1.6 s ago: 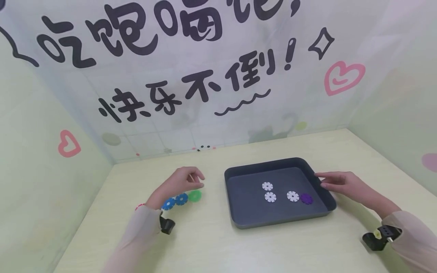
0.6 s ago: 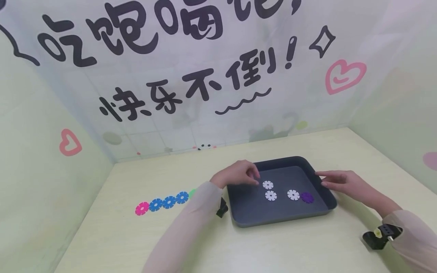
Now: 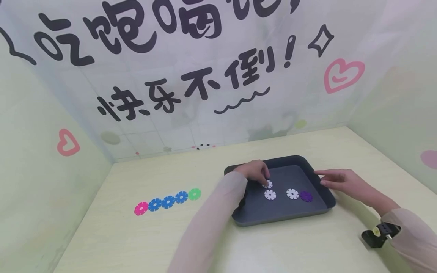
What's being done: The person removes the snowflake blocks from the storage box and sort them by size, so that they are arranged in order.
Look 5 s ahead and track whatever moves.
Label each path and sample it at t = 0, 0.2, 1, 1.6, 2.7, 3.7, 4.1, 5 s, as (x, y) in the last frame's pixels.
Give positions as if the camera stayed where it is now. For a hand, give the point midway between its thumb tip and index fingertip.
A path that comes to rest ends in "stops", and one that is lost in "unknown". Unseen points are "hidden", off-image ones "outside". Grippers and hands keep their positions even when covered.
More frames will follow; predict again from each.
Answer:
white snowflake block: (268, 184) (268, 184) (268, 181) (263, 178) (200, 171) (128, 206) (128, 210) (129, 211)
left hand: (270, 183) (270, 184) (269, 181) (265, 178) (201, 173) (126, 206) (126, 211) (128, 210)

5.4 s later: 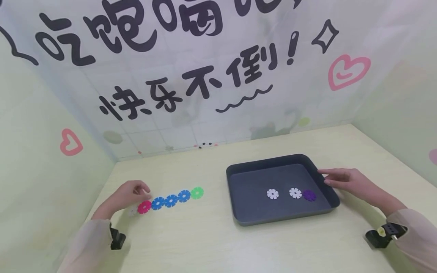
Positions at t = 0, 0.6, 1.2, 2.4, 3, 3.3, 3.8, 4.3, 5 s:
white snowflake block: (272, 194) (272, 194) (272, 194) (273, 194) (271, 193) (265, 189) (249, 183) (218, 182) (170, 192)
left hand: (149, 196) (198, 184) (244, 181) (275, 193) (272, 191) (266, 187) (249, 181) (218, 179) (169, 191)

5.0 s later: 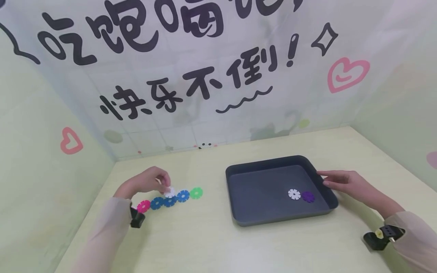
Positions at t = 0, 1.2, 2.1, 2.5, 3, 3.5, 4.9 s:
white snowflake block: (169, 192) (119, 214) (121, 212) stops
left hand: (169, 190) (117, 214) (120, 211) (119, 207) (142, 189) (183, 176) (289, 186)

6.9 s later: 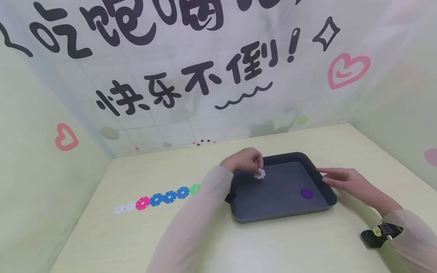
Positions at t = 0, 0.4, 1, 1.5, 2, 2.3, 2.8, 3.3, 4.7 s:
white snowflake block: (259, 174) (238, 171) (195, 172) (161, 180) (125, 196) (111, 202) (106, 208) (109, 210) (110, 210)
left hand: (262, 172) (239, 169) (195, 171) (160, 180) (124, 196) (110, 201) (103, 209) (106, 210) (185, 173)

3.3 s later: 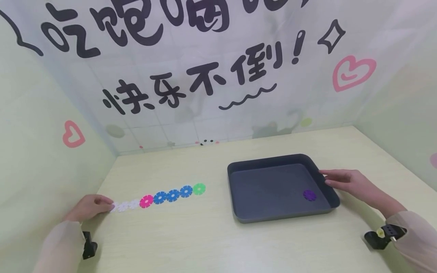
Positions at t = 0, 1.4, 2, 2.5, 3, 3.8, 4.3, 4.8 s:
purple snowflake block: (309, 195) (309, 195) (309, 195) (309, 195) (311, 194) (307, 192) (290, 188) (253, 179)
left hand: (111, 207) (189, 172) (259, 178) (296, 187) (312, 196) (309, 193) (292, 187) (255, 178)

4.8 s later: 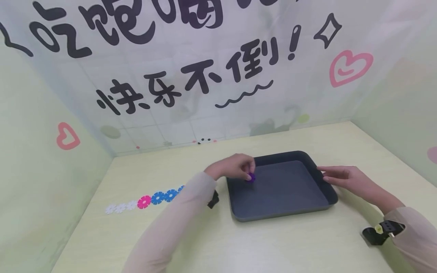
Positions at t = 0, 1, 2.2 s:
purple snowflake block: (251, 177) (171, 178) (99, 205)
left hand: (252, 177) (171, 177) (97, 205)

